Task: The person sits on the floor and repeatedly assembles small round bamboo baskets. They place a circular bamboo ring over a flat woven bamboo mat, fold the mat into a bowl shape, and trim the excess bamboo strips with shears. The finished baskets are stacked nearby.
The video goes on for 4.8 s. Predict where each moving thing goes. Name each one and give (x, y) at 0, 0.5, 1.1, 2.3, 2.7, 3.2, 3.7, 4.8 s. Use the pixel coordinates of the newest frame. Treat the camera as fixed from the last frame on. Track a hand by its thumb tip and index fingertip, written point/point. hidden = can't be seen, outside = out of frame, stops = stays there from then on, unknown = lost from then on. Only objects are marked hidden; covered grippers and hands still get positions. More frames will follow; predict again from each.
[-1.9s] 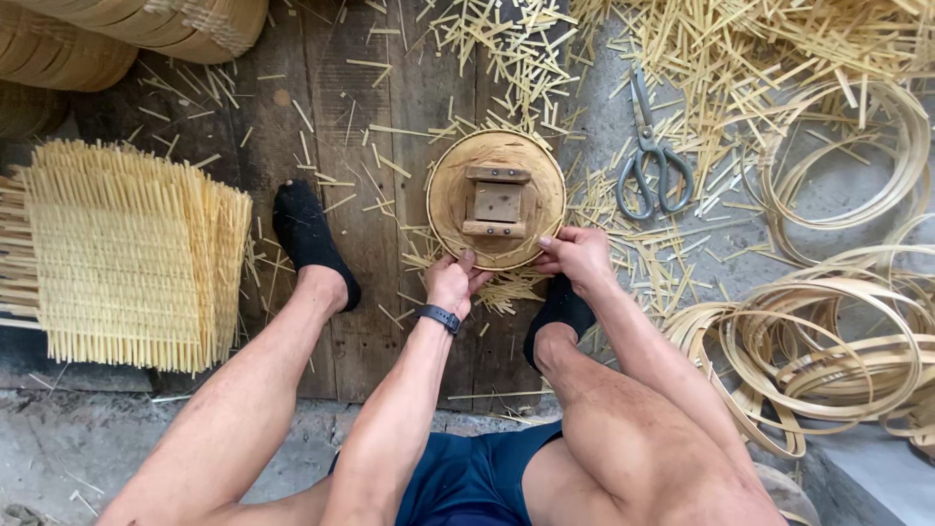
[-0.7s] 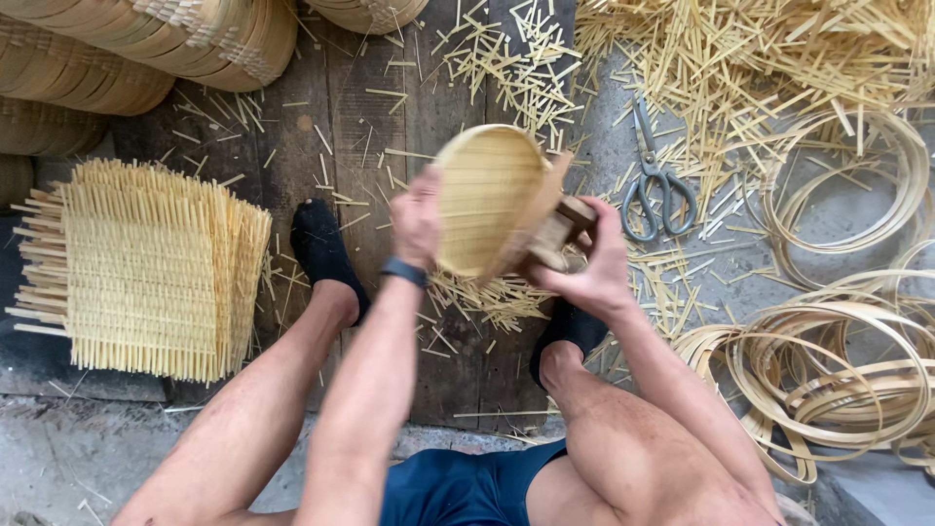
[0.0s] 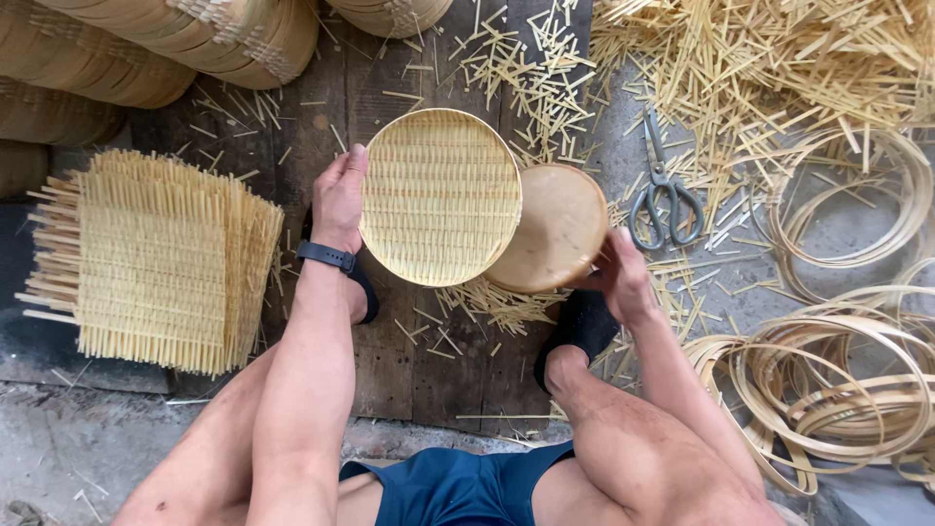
round woven bamboo basket: (440, 197) (486, 221) (518, 169) outside outside outside outside hidden
round wooden mold with handle: (545, 228) (504, 240) stops
square woven bamboo mat: (152, 263) (152, 263) (152, 263) (152, 263) (152, 263) (151, 276) (123, 283) (298, 278)
left hand: (357, 148)/(376, 150) (442, 152)/(446, 151) (494, 242)/(508, 227) outside outside (267, 263)/(184, 227) (222, 252)/(205, 235) (320, 306)/(334, 269)
right hand: (610, 236)/(581, 226) (572, 253)/(572, 259) (581, 267)/(583, 269) (582, 261)/(584, 260) (582, 263)/(582, 263) (586, 261)/(582, 261) (595, 260)/(592, 263) (583, 233)/(577, 239)

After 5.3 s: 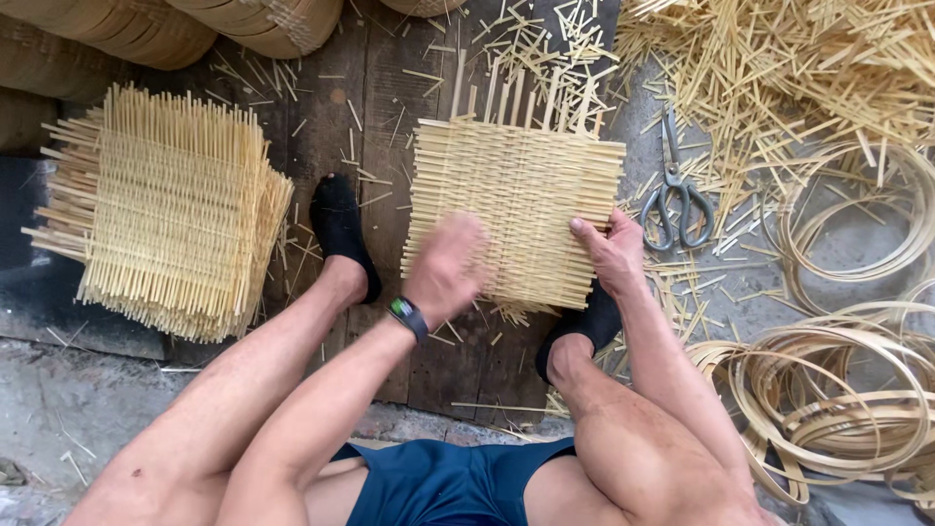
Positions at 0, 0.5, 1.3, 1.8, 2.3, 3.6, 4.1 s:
thin bamboo ring: hidden hidden (828, 236) outside (580, 244) (515, 218) (521, 213)
left hand: (483, 263)/(481, 224) (437, 218)/(435, 202) (395, 197)/(360, 175) (447, 155)/(437, 126) (469, 161)/(485, 196) (446, 194)/(442, 188) (457, 205)/(447, 193)
right hand: (572, 220)/(577, 207) (572, 216)/(578, 208) (760, 269)/(760, 275) (917, 262)/(901, 267) (775, 203)/(740, 218) (587, 216)/(594, 198) (595, 215)/(600, 200)

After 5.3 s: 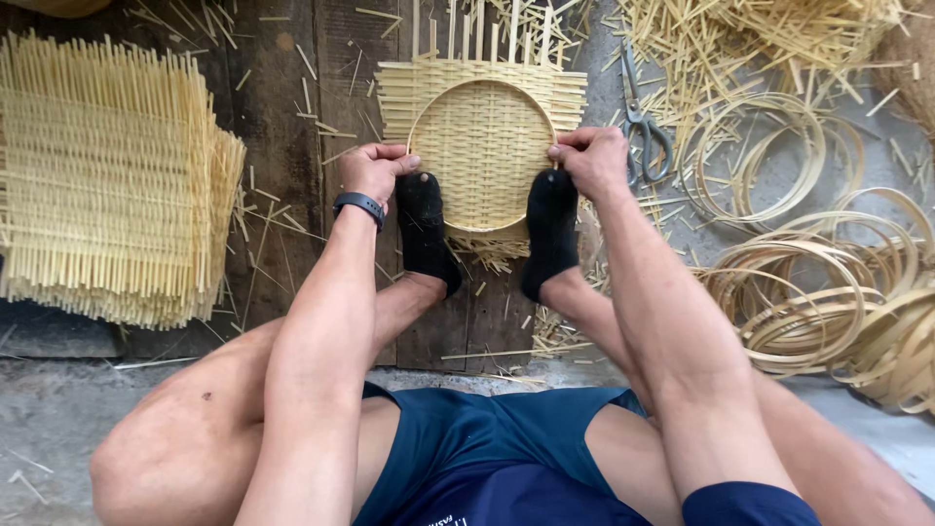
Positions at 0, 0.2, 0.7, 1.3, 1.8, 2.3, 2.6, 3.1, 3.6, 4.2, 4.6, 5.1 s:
round wooden mold with handle: hidden hidden hidden hidden hidden hidden hidden hidden (484, 161) (470, 145) (478, 141) (477, 152)
square woven bamboo mat: (482, 149) (482, 149) (494, 128) (478, 143) (480, 148) (490, 149) (480, 153) (486, 158) (493, 162) (476, 142) (485, 142) (477, 154)
thin bamboo ring: (482, 155) (480, 161) (495, 136) (479, 144) (479, 150) (489, 148) (479, 151) (486, 159) (482, 162) (464, 147) (473, 142) (471, 153)
gray metal shears: (637, 117) (637, 117) (637, 117) (637, 117) (637, 117) (637, 117) (637, 117) (637, 117) (637, 117) (617, 151) (602, 154) (561, 176)
left hand: (415, 159)/(404, 150) (416, 168)/(403, 160) (483, 66)/(482, 61) (471, 60)/(473, 69) (472, 64)/(462, 80) (452, 52)/(436, 36) (420, 109)/(417, 116) (489, 112)/(476, 75) (446, 212)/(461, 211) (491, 173)/(439, 92) (503, 180)/(462, 102) (501, 183)/(462, 105)
right hand: (552, 151)/(559, 139) (551, 153)/(559, 145) (451, 206)/(443, 153) (491, 63)/(489, 62) (499, 58)/(505, 78) (459, 42)/(462, 61) (429, 70)/(460, 76) (669, 34)/(685, 42) (622, 186)/(643, 171) (602, 193)/(612, 179) (582, 179)/(607, 173) (541, 193)/(547, 216)

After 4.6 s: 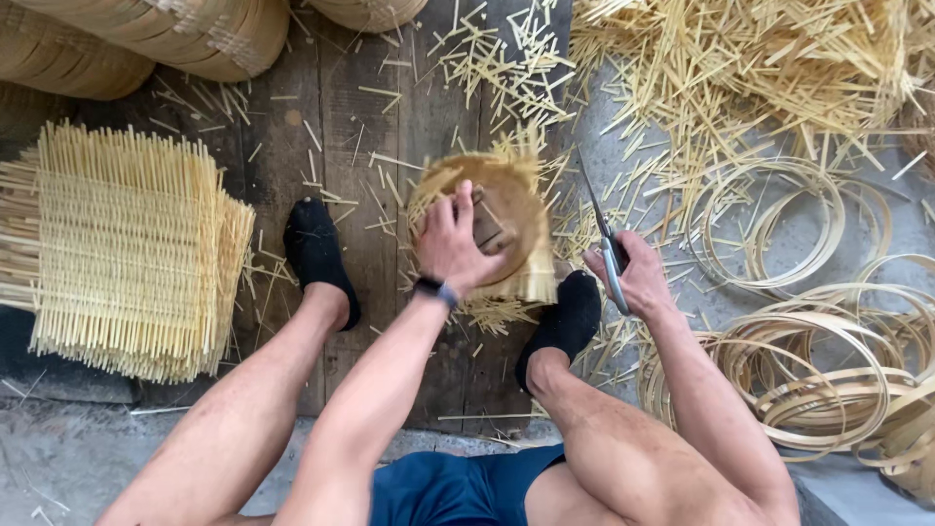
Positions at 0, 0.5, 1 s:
gray metal shears: (605, 235) (562, 257) (569, 238)
right hand: (585, 256)/(613, 249) (543, 269)/(549, 291) (576, 266)/(608, 252)

